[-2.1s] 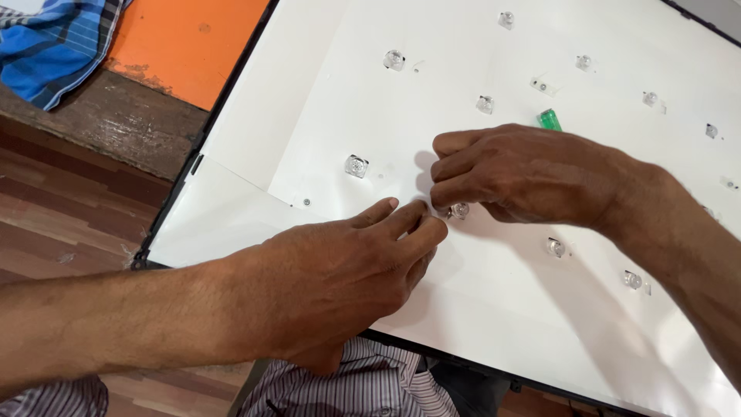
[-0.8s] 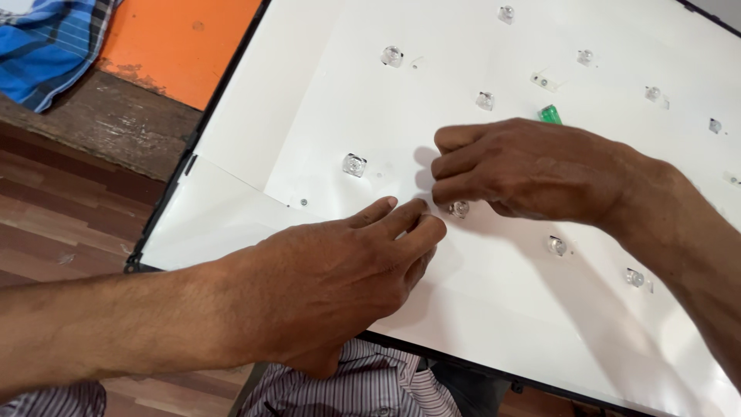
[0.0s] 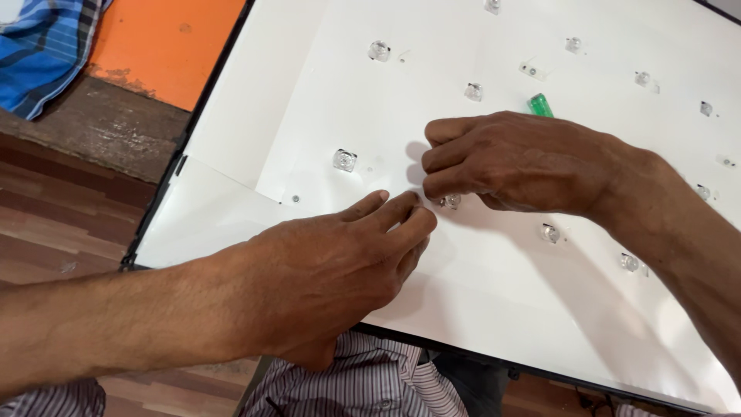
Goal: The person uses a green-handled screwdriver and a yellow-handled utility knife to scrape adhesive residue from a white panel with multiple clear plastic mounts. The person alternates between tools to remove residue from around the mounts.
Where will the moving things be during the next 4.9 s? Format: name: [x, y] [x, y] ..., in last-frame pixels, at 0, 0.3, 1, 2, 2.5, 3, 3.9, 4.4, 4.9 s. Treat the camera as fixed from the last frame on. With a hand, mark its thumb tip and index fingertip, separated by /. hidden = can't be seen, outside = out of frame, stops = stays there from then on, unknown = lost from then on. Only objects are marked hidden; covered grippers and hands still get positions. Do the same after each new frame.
green-handled screwdriver: [542, 109] [542, 109] [542, 109] [542, 109] [542, 109] [542, 109] [624, 205] [699, 225] [709, 212]
double-edged razor blade: hidden hidden hidden [483, 158] [515, 214] [529, 233] [636, 308] stops
left hand: [336, 332]/[413, 231] [339, 336]/[415, 232] [333, 340]/[398, 242] [331, 338]/[422, 245] [409, 317]/[438, 210] [441, 228]/[481, 159] [556, 191]/[586, 154] [592, 191]/[593, 182] [589, 201]/[607, 188]
right hand: [468, 186]/[452, 198] [466, 185]/[448, 198] [469, 189]/[455, 201] [509, 148]/[489, 156] [532, 220]/[515, 209] [510, 240]/[498, 221] [632, 225]/[631, 191] [687, 260]/[679, 218] [639, 255]/[615, 203]

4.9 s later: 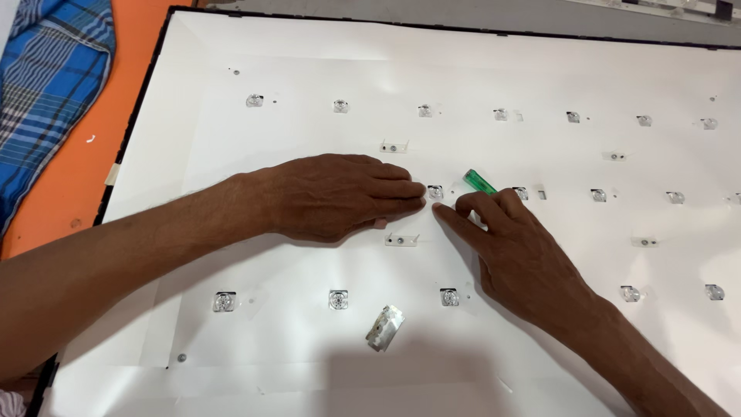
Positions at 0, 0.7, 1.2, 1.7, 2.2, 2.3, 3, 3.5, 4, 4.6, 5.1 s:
green-handled screwdriver: [490, 191] [490, 191] [490, 191] [502, 202] [492, 212] [503, 214] [493, 223] [501, 227] [499, 226] [498, 222] [484, 233]
left hand: [393, 227]/[419, 204] [380, 226]/[416, 213] [376, 228]/[418, 220] [377, 224]/[422, 218] [376, 229]/[420, 222] [373, 228]/[420, 222] [378, 228]/[421, 214] [374, 232]/[427, 214] stops
right hand: [493, 248]/[444, 210] [478, 249]/[448, 211] [476, 247]/[446, 209] [506, 217]/[509, 199] [486, 215]/[506, 204] [491, 216]/[497, 198] [459, 224]/[458, 208] [475, 223]/[473, 210] [475, 226]/[471, 214] [472, 224]/[470, 214] [455, 227]/[459, 214]

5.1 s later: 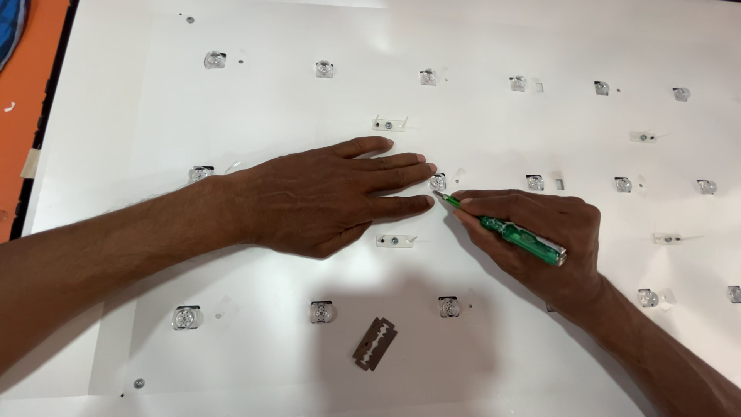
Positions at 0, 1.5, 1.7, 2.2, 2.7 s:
green-handled screwdriver: [499, 227] [507, 234] [504, 233] [513, 215] [481, 127]
right hand: [463, 216]/[468, 203] [462, 215]/[477, 214] [457, 212]/[470, 212] [471, 211]/[477, 210] [448, 149]/[457, 110]

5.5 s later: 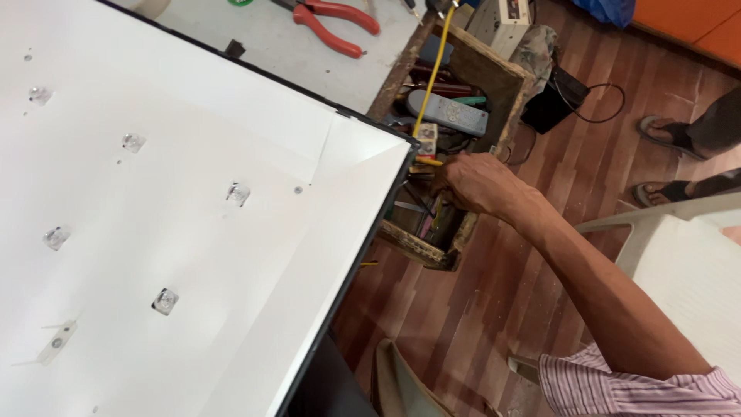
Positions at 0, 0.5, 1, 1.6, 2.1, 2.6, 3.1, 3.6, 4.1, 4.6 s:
yellow-handled utility knife: [430, 161] [426, 190] [226, 316] hidden outside outside outside outside outside outside
right hand: [453, 193]/[438, 186] [451, 198]/[446, 191] [245, 325]/[219, 315] unknown

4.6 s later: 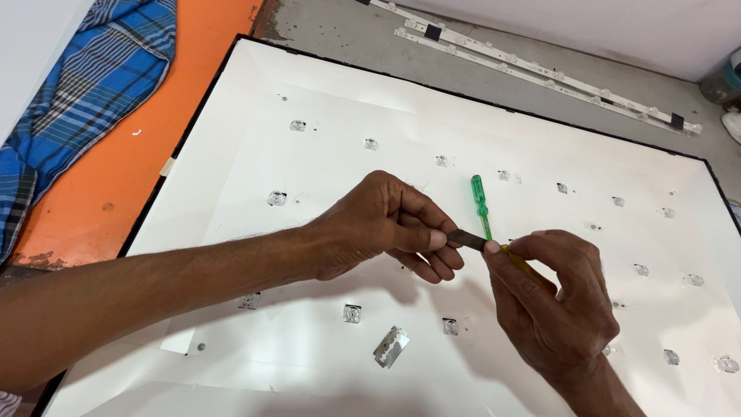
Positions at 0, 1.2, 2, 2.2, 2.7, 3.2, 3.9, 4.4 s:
yellow-handled utility knife: [507, 254] [490, 209] [449, 216] hidden hidden hidden hidden hidden
left hand: [438, 239]/[452, 240] [407, 262]/[411, 251] [385, 261]/[422, 252] [384, 259]/[424, 252] [382, 258]/[425, 252] [383, 256]/[421, 248] [381, 254]/[418, 249] [384, 263]/[422, 251]
right hand: [487, 250]/[491, 247] [463, 219]/[458, 214] [442, 226]/[436, 225] [443, 226]/[437, 229] [439, 239]/[431, 234] [435, 232]/[434, 234] [432, 234]/[432, 231] [441, 236]/[434, 236]

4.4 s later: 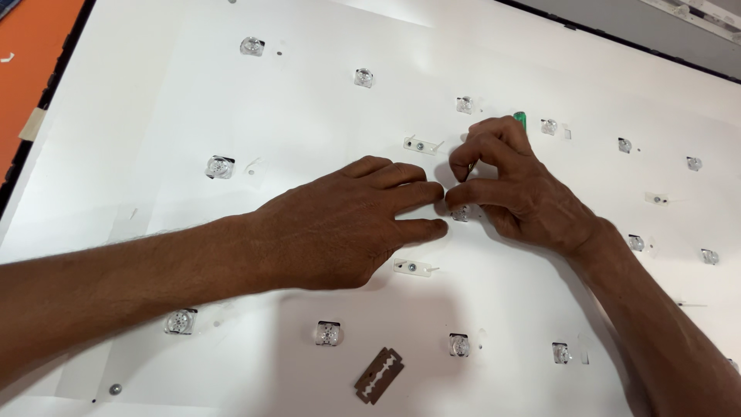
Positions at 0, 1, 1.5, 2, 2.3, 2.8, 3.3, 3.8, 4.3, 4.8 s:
yellow-handled utility knife: hidden hidden [531, 211] [523, 253] [521, 254] [525, 253] [527, 252] [531, 256] [535, 258] [536, 259]
left hand: [388, 246]/[437, 231] [391, 239]/[436, 226] [394, 257]/[443, 230] [432, 259]/[463, 233] [437, 278]/[467, 237] [447, 284]/[475, 241] [450, 280]/[475, 239] [450, 280]/[477, 240] [448, 281]/[476, 238] [446, 282]/[472, 235]
right hand: [458, 206]/[451, 210] [452, 202]/[452, 207] [495, 199]/[499, 184] [496, 227]/[495, 209] [496, 228]/[495, 209] [503, 225]/[503, 209] [506, 230]/[504, 214] [509, 231]/[510, 214] [515, 233]/[513, 217] [516, 234]/[513, 221]

